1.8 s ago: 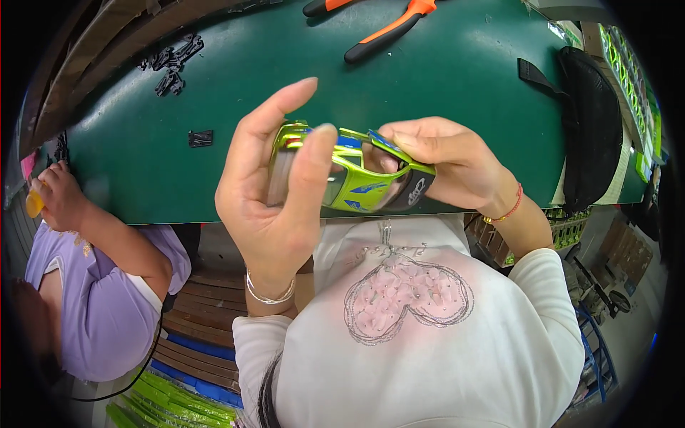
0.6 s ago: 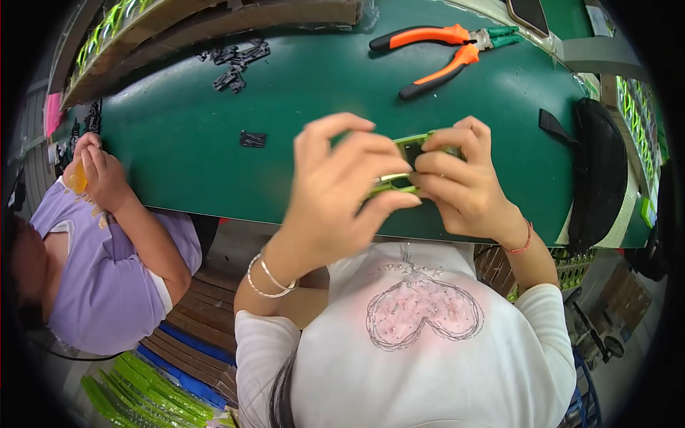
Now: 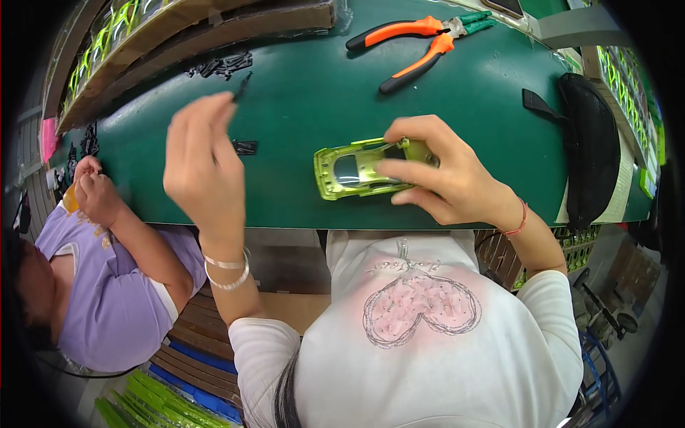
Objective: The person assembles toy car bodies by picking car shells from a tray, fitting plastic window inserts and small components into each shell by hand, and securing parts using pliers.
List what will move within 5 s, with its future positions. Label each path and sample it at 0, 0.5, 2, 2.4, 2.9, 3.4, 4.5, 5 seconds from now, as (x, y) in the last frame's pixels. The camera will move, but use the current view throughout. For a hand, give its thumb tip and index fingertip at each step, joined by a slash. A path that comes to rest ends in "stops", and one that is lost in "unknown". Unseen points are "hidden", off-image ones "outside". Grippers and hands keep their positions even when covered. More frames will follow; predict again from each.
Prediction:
green toy car shell: (375, 168) (378, 166) (395, 187) (397, 190) (395, 192) (357, 181) (354, 195) (368, 238)
small black plastic insert: (240, 90) (320, 103) hidden (392, 173) (388, 173) (376, 164) (375, 154) (389, 179)
small black plastic insert: (245, 81) (323, 104) stops
left hand: (226, 110)/(232, 98) (301, 115)/(304, 106) (358, 181)/(366, 169) (369, 180)/(373, 174) (371, 182)/(374, 180) (352, 170)/(352, 167) (320, 175)/(318, 169) (364, 175)/(358, 170)
right hand: (404, 187)/(393, 170) (411, 148)/(401, 140) (413, 161)/(401, 160) (409, 159)/(399, 163) (411, 163)/(402, 166) (380, 170)/(380, 160) (369, 157)/(378, 151) (375, 193)/(388, 189)

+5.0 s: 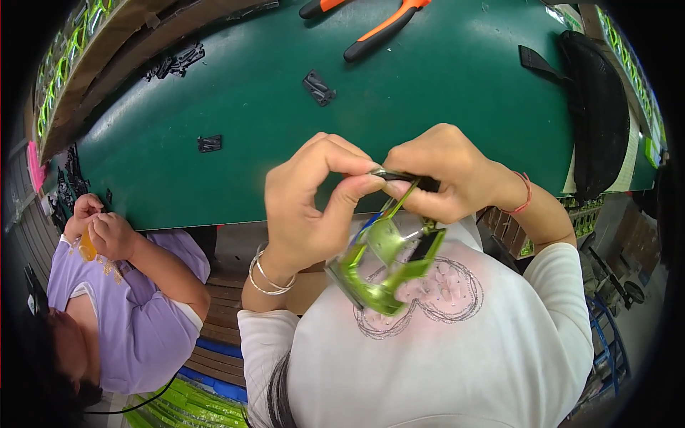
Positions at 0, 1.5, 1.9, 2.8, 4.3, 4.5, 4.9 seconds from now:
green toy car shell: (387, 248) (372, 193) (369, 189) outside outside stops
green toy car shell: hidden hidden hidden hidden hidden (102, 56) (356, 148)
small black plastic insert: (407, 179) (376, 143) (378, 175) hidden hidden hidden hidden
left hand: (377, 177)/(371, 173) (339, 228)/(309, 155) (326, 202)/(307, 156) (219, 32)/(160, 19) unknown
right hand: (391, 194)/(404, 187) (392, 175)/(369, 156) (398, 222)/(373, 191) (439, 92)/(398, 52) (398, 121)/(382, 111) (397, 125)/(380, 95) (384, 178)/(390, 163)

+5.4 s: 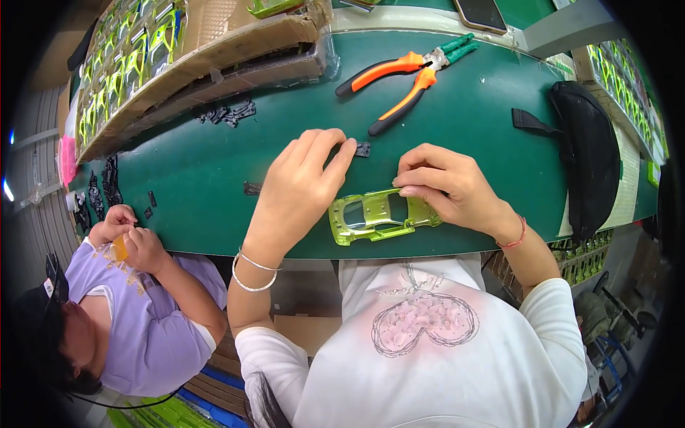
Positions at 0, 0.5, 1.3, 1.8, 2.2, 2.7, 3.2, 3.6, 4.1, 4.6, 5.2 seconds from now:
green toy car shell: (383, 214) (387, 217) (394, 215) (391, 219) (399, 225) (398, 236) (397, 278) (472, 186) (385, 270) (377, 272) (378, 258)
small black plastic insert: (360, 149) (370, 192) (389, 197) (394, 193) (399, 189) (403, 185) (415, 229) (412, 198) (388, 215) (383, 226) (383, 224)
left hand: (336, 164)/(348, 146) (346, 199)/(343, 190) (374, 209)/(371, 211) (387, 205)/(376, 216) (386, 214)/(390, 202) (382, 222)/(373, 217) (389, 221)/(383, 220) (378, 207)/(384, 228) (317, 210)/(327, 259) (328, 196)/(349, 203) (360, 225)/(364, 208)
right hand: (406, 195)/(404, 184) (404, 196)/(394, 189) (408, 188)/(394, 191) (419, 203)/(417, 197) (414, 212)/(420, 206) (408, 199)/(420, 195) (406, 241)/(417, 233) (419, 202)/(417, 235) (384, 234)/(394, 227) (382, 239)/(389, 227) (386, 234)/(385, 217)

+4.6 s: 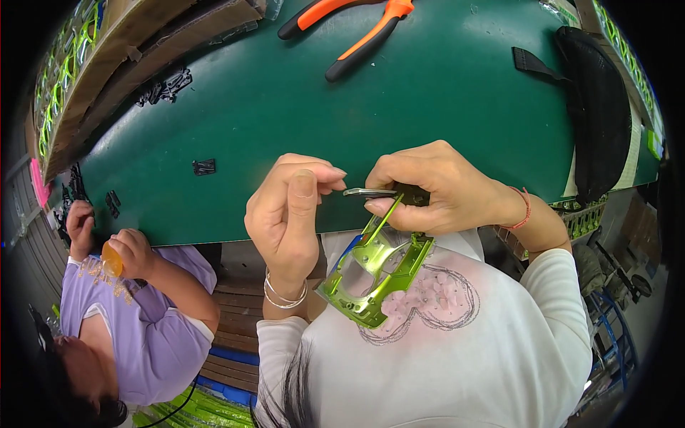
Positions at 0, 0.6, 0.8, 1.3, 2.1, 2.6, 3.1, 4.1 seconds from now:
green toy car shell: (377, 260) (378, 249) (372, 256) (410, 178) (348, 235) (355, 238) (387, 260) (399, 278)
small black plastic insert: (375, 194) (376, 193) (372, 193) (372, 184) (371, 168) (379, 171) (374, 222) (386, 231)
left hand: (305, 170)/(331, 174) (350, 207)/(352, 179) (365, 193)/(350, 182) (347, 206)/(340, 186) (359, 160)/(355, 139) (366, 160)/(356, 145) (369, 238)/(366, 213) (372, 240)/(371, 223)
right hand: (376, 212)/(383, 197) (380, 205)/(378, 186) (381, 216)/(373, 192) (409, 206)/(361, 221) (380, 191)/(364, 163) (387, 203)/(368, 163) (401, 225)/(394, 211) (409, 248)/(406, 226)

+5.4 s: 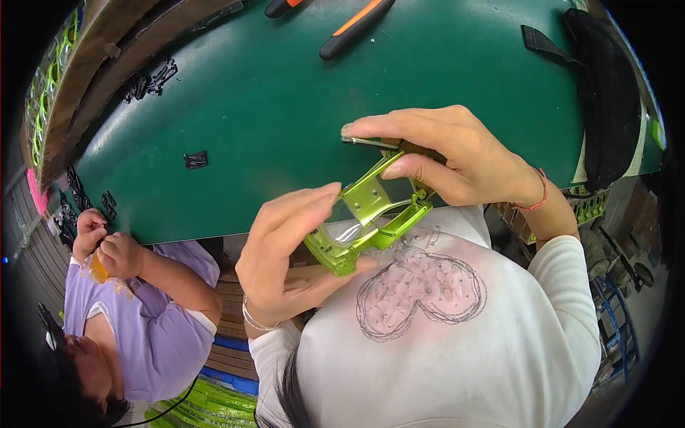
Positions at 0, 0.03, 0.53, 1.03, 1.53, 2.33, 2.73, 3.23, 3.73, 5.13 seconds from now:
green toy car shell: (369, 209) (367, 208) (375, 210) (366, 217) (350, 166) (353, 147) (349, 148) (348, 154) (354, 154) (356, 156)
small black plastic insert: (195, 159) (195, 159) (195, 159) (195, 159) (195, 159) (195, 159) (202, 100) (280, 127) (374, 169) hidden
left hand: (374, 273)/(323, 188) (375, 266)/(324, 191) (389, 253)/(336, 163) (381, 265)/(331, 198) (323, 204)/(271, 155) (183, 129)/(176, 125) (202, 109)/(191, 102) (329, 204)/(333, 189) (343, 195)/(349, 170) (357, 200)/(372, 176)
right hand: (387, 172)/(354, 140) (386, 171)/(354, 139) (388, 179)/(386, 165) (389, 179)/(380, 165) (385, 135)/(361, 119) (400, 161)/(382, 152) (399, 165)/(390, 151) (409, 173)/(405, 163) (412, 171)/(419, 165) (412, 171)/(417, 165)

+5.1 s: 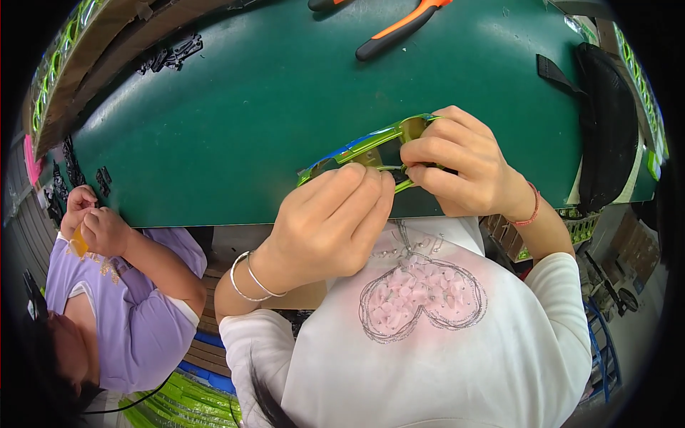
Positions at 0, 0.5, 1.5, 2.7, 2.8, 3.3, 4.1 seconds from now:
green toy car shell: (369, 158) (367, 135) (372, 133) (369, 131) (371, 131) (381, 118) (370, 166)
left hand: (365, 200)/(383, 178) (359, 179)/(371, 155) (356, 174)/(385, 142) (380, 179)/(367, 157) (381, 172)/(371, 153) (372, 159)/(391, 124) (398, 180)/(331, 129)
right hand: (419, 178)/(426, 172) (414, 167)/(412, 162) (424, 139)/(405, 140) (407, 168)/(404, 153) (408, 164)/(405, 151) (416, 149)/(413, 142) (458, 193)/(416, 180)

